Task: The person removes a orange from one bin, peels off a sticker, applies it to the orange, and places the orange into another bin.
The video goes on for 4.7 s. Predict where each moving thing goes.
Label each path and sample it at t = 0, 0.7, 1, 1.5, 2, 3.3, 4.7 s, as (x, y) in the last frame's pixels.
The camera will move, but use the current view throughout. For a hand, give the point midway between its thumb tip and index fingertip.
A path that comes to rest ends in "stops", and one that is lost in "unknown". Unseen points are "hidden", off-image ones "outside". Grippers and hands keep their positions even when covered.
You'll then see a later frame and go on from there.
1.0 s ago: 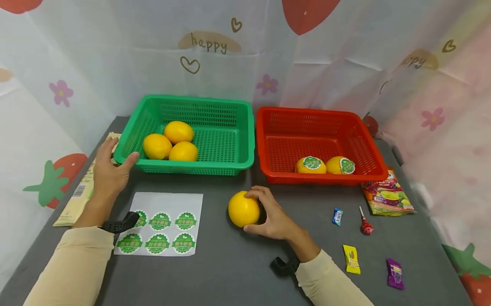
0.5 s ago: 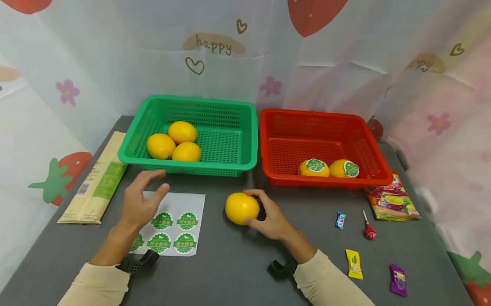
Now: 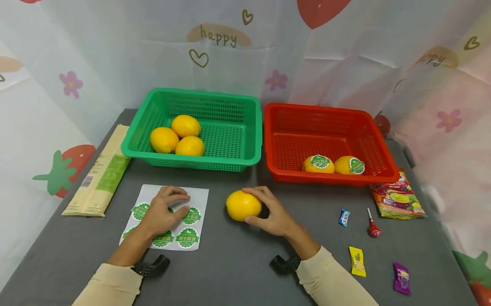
round green sticker: (191, 216) (191, 209) (203, 198) (242, 202) (246, 202) stops
left hand: (190, 199) (190, 198) (198, 190) (237, 190) (242, 192) (240, 189) (245, 197)
right hand: (242, 201) (243, 201) (243, 201) (243, 202) (244, 202) (245, 196) (353, 157)

